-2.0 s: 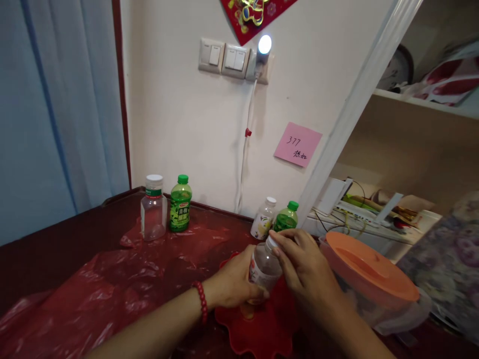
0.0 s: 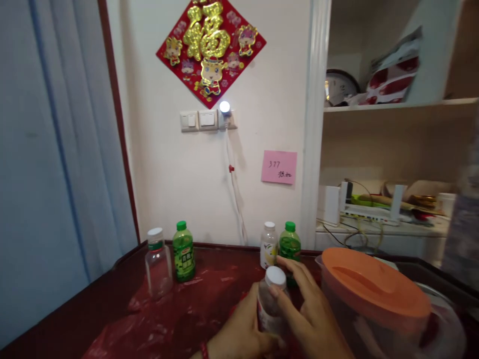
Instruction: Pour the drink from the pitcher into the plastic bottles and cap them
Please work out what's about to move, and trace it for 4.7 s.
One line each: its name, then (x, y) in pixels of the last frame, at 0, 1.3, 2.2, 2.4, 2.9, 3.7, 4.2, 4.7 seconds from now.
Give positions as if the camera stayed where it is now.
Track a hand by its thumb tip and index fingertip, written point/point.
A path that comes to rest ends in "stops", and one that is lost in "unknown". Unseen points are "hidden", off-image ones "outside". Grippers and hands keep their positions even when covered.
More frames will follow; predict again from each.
small clear bottle with white and pink label: (272, 304) (251, 263) (251, 248) (252, 249) (251, 244) stops
green plastic bottle: (183, 253) (183, 253) (183, 253) (183, 253) (185, 259) (262, 291) (252, 265) (243, 273)
green bottle cap: (181, 225) (181, 225) (181, 225) (181, 225) (196, 230) (247, 248) (274, 251) (279, 273)
left hand: (285, 355)/(281, 293) (261, 274)/(252, 249) (257, 243)/(255, 239) (256, 245)/(251, 238) (198, 227)/(195, 218) (265, 255)/(262, 225) (266, 288)/(259, 241) (244, 285)/(261, 250)

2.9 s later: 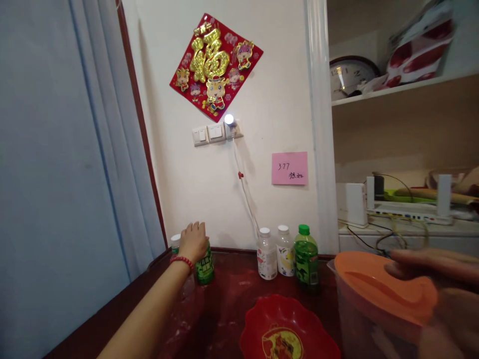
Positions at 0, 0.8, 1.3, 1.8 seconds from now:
green plastic bottle: (204, 261) (267, 292) (260, 267) (253, 275)
green bottle cap: (209, 234) (247, 251) (278, 254) (285, 276)
left hand: (214, 232)/(210, 223) (260, 257)/(259, 230) (271, 290)/(264, 245) (253, 287)/(266, 254)

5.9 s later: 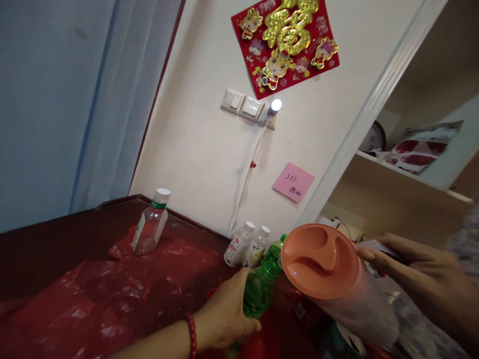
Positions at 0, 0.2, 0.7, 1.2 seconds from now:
clear pitcher with orange lid: (339, 285) (338, 283) (336, 277) (333, 275)
right hand: (361, 249)/(359, 260) (361, 254)/(354, 256) (348, 244)/(352, 249) (343, 242)/(346, 247)

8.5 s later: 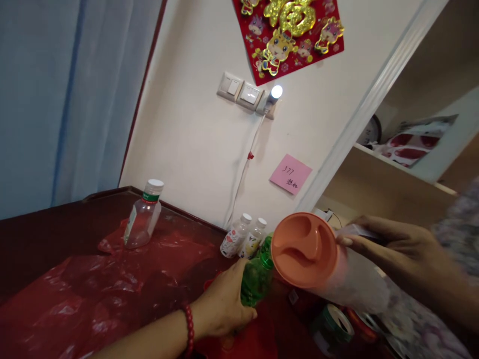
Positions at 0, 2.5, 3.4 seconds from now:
clear pitcher with orange lid: (328, 264) (353, 309) (353, 309)
left hand: (249, 315)/(256, 281) (255, 318)/(260, 272) (257, 325)/(258, 272)
right hand: (341, 239)/(343, 240) (283, 255)/(268, 249) (273, 262)/(257, 253)

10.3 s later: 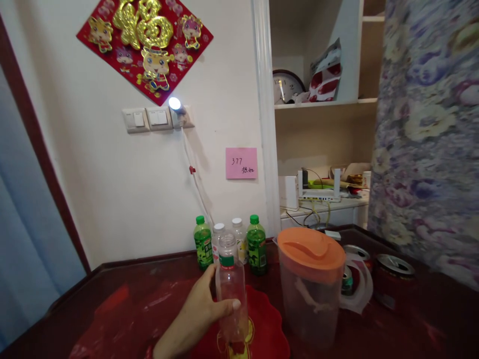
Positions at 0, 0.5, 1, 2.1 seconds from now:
clear pitcher with orange lid: (311, 287) (311, 287) (311, 287) (287, 279)
left hand: (239, 302)/(234, 266) (248, 321)/(244, 273) (243, 321)/(242, 278) (248, 323)/(244, 269)

